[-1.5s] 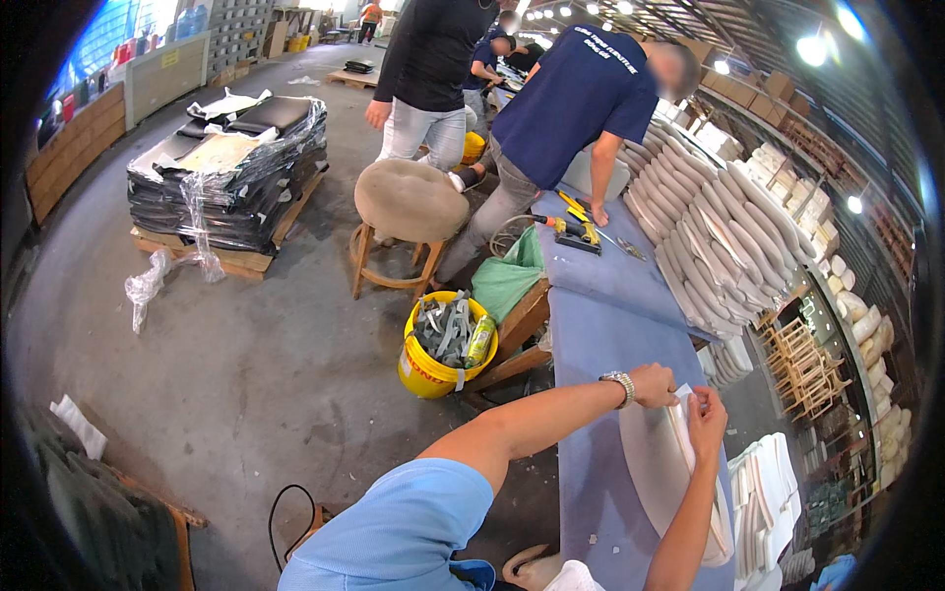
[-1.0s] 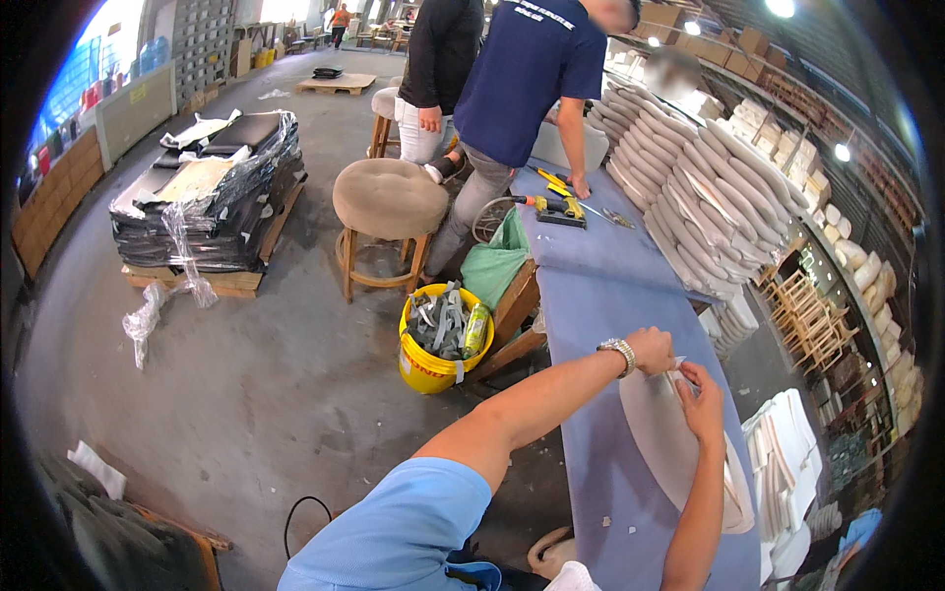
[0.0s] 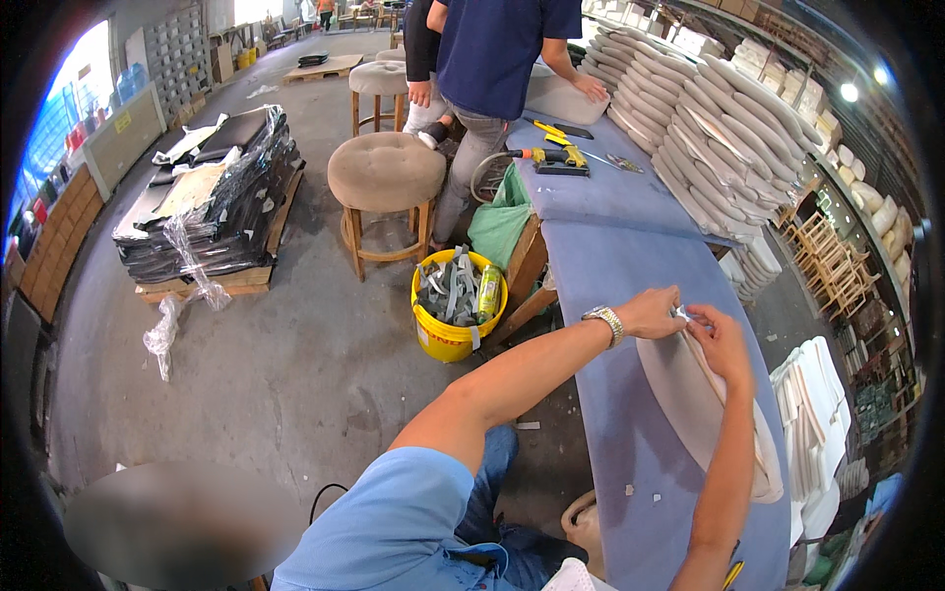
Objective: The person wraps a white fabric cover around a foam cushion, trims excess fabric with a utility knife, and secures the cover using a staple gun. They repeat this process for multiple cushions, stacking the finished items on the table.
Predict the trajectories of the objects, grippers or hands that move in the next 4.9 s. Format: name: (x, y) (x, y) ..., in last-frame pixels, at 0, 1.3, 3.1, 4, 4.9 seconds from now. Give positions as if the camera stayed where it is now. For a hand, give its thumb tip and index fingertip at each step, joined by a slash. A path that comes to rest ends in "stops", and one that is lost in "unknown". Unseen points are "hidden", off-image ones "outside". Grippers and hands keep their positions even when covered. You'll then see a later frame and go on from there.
fabric-covered cushion: (701, 406) (681, 433) (729, 452) (721, 420) (727, 440)
yellow utility knife: hidden (727, 582) (727, 582) (720, 584) (785, 542)
left hand: (684, 325)/(672, 306) (627, 334)/(619, 327) (657, 444)/(688, 422) (675, 460)/(691, 433) (649, 498)/(678, 460)
right hand: (691, 326)/(692, 310) (635, 345)/(647, 340) (680, 421)/(693, 405) (720, 582)/(729, 581) (767, 546)/(778, 509)

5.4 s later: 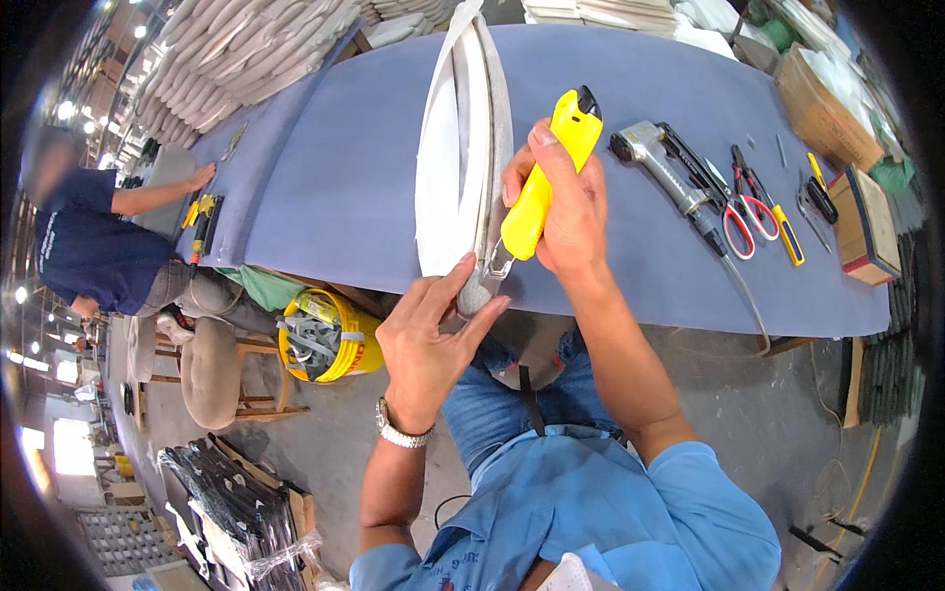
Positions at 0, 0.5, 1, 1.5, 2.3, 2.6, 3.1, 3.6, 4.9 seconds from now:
fabric-covered cushion: (464, 160) (477, 155) (474, 154) (491, 156) (470, 137) (465, 133) (460, 142) (470, 148) (475, 155)
yellow utility knife: (546, 177) (564, 175) (563, 176) (558, 180) (542, 160) (530, 159) (531, 171) (547, 178) (526, 193)
left hand: (498, 304)/(465, 257) (501, 302)/(473, 254) (497, 303)/(468, 257) (514, 308)/(482, 270) (483, 308)/(476, 243) (466, 301)/(464, 213) (467, 293)/(455, 225) (483, 296)/(446, 225) (497, 296)/(465, 213)
right hand: (535, 129)/(528, 139) (527, 135)/(519, 144) (506, 144)/(500, 150) (516, 155)/(517, 156) (496, 136)/(494, 137) (486, 133)/(488, 130) (477, 145)/(482, 140) (497, 149)/(500, 147) (503, 166)/(500, 169)

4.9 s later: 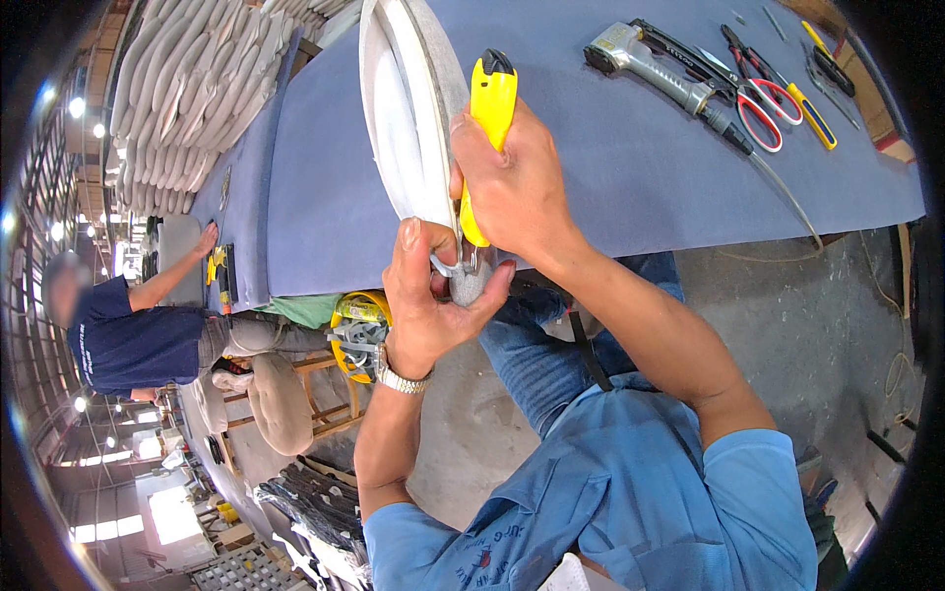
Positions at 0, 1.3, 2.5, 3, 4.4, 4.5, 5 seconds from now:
fabric-covered cushion: (416, 130) (436, 136) (395, 136) (423, 131) (355, 160) (342, 171) (338, 143)
yellow utility knife: (486, 151) (713, 49) (704, 51) stops
left hand: (504, 267)/(412, 206) (420, 254)/(365, 238) (367, 259)/(341, 240) (375, 275)/(344, 257) (373, 224)/(341, 223) (365, 225)/(337, 226) (410, 202)/(370, 215)
right hand: (456, 128)/(460, 130) (695, 38)/(711, 24) (338, 235)/(322, 222) (342, 249)/(336, 234) (336, 194)/(322, 200) (323, 202)/(311, 210) (363, 198)/(377, 179)

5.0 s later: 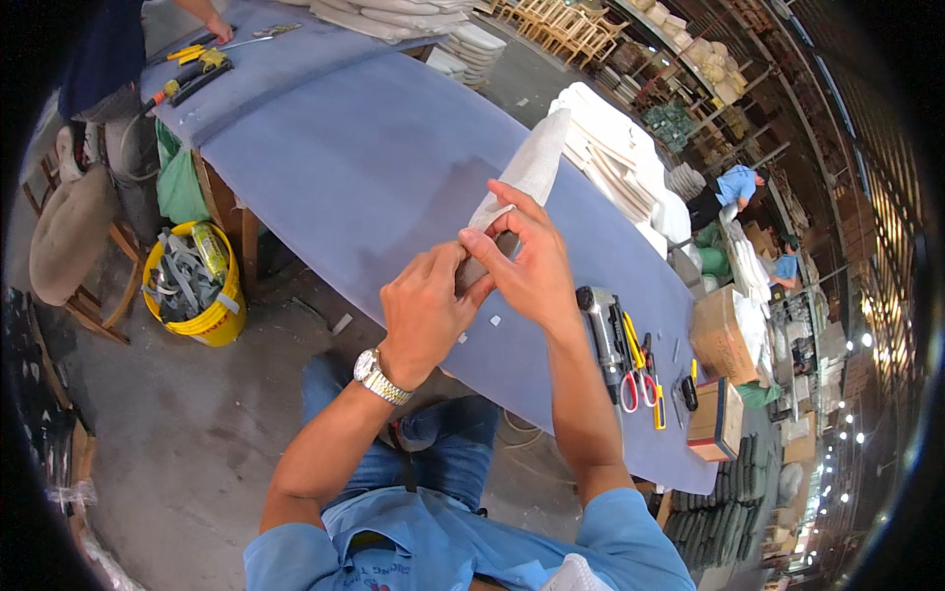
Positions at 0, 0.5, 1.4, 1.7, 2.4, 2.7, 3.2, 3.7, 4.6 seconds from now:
fabric-covered cushion: (514, 199) (520, 213) (542, 255) (547, 262) (545, 230) (535, 214) (542, 223) (537, 206) (538, 243)
left hand: (489, 276)/(464, 251) (501, 307)/(491, 262) (532, 342)/(530, 287) (526, 345)/(531, 292) (446, 296)/(459, 267) (444, 291)/(461, 267) (456, 292)/(462, 233) (473, 265)/(470, 197) (494, 338)/(500, 281)
right hand: (474, 238)/(486, 238) (507, 254)/(511, 266) (561, 273)/(564, 317) (565, 295)/(545, 333) (488, 249)/(465, 286) (477, 250)/(459, 278) (470, 274)/(460, 277) (476, 234)/(478, 257) (521, 303)/(505, 337)

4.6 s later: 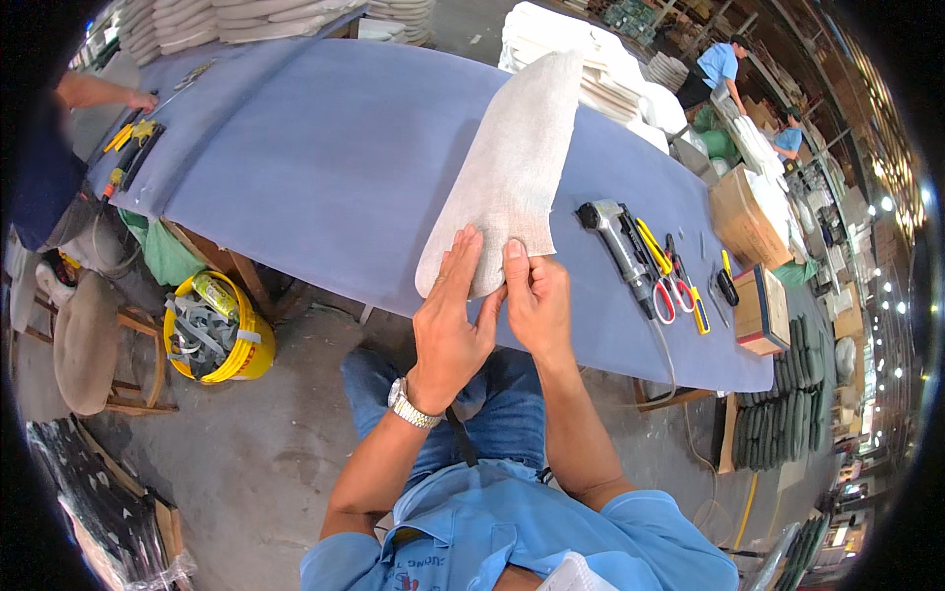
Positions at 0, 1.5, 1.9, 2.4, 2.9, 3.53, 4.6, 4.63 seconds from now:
fabric-covered cushion: (505, 174) (512, 153) (503, 161) (512, 163) (514, 160) (520, 192) (534, 244) (533, 246)
silver pneumatic staple gun: (620, 247) (611, 238) (631, 227) (575, 281) (562, 287) (578, 318) (625, 310) (625, 310)
left hand: (491, 289)/(473, 230) (455, 270)/(458, 222) (479, 271)/(485, 226) (474, 278)/(481, 228) (473, 284)/(483, 232) (478, 318)/(485, 249) (499, 336)/(502, 284) (498, 335)/(498, 280)
right hand: (508, 244)/(505, 282) (600, 255)/(616, 237) (631, 224)/(636, 210) (554, 321)/(556, 285) (544, 323)/(542, 288) (551, 349)/(548, 320) (597, 316)/(580, 314) (594, 321)/(562, 328)

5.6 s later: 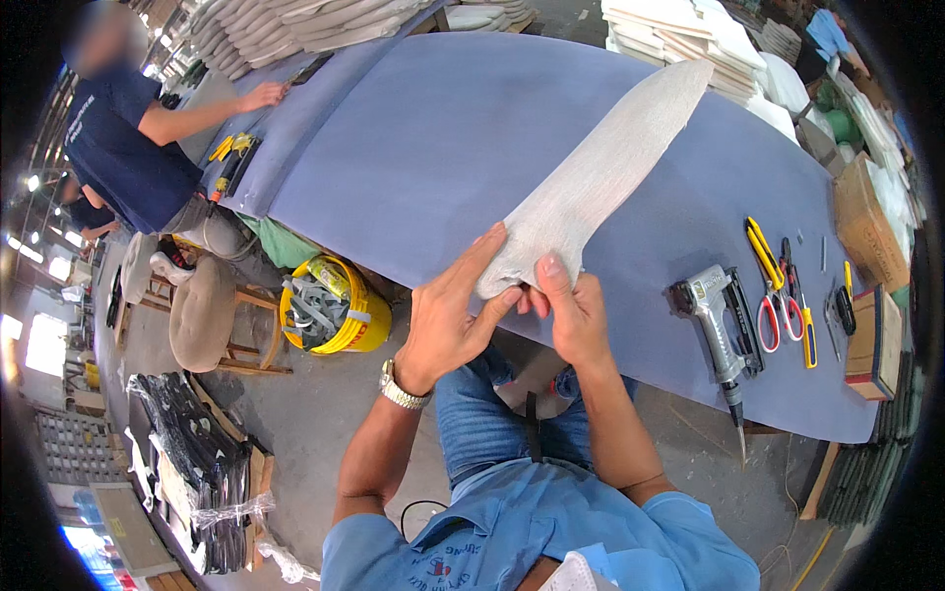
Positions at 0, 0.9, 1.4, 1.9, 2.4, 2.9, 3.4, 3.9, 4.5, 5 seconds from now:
fabric-covered cushion: (594, 180) (584, 248) (594, 251) (587, 255) (580, 260) (577, 246) (510, 128) (496, 150) (513, 138) (518, 154)
left hand: (516, 296)/(500, 234) (517, 264)/(522, 217) (567, 223)/(562, 180) (562, 286)/(568, 235) (572, 284)/(573, 234) (579, 260)/(572, 223) (477, 235)/(457, 209) (502, 269)/(467, 214) (485, 273)/(464, 225) (455, 261)/(454, 234)
right hand: (552, 256)/(531, 302) (592, 301)/(545, 304) (565, 327)/(532, 354) (571, 323)/(531, 336) (537, 327)/(517, 322) (560, 325)/(548, 316) (470, 183)/(510, 242) (490, 202)/(515, 256) (490, 236)/(502, 266) (523, 256)/(533, 289)

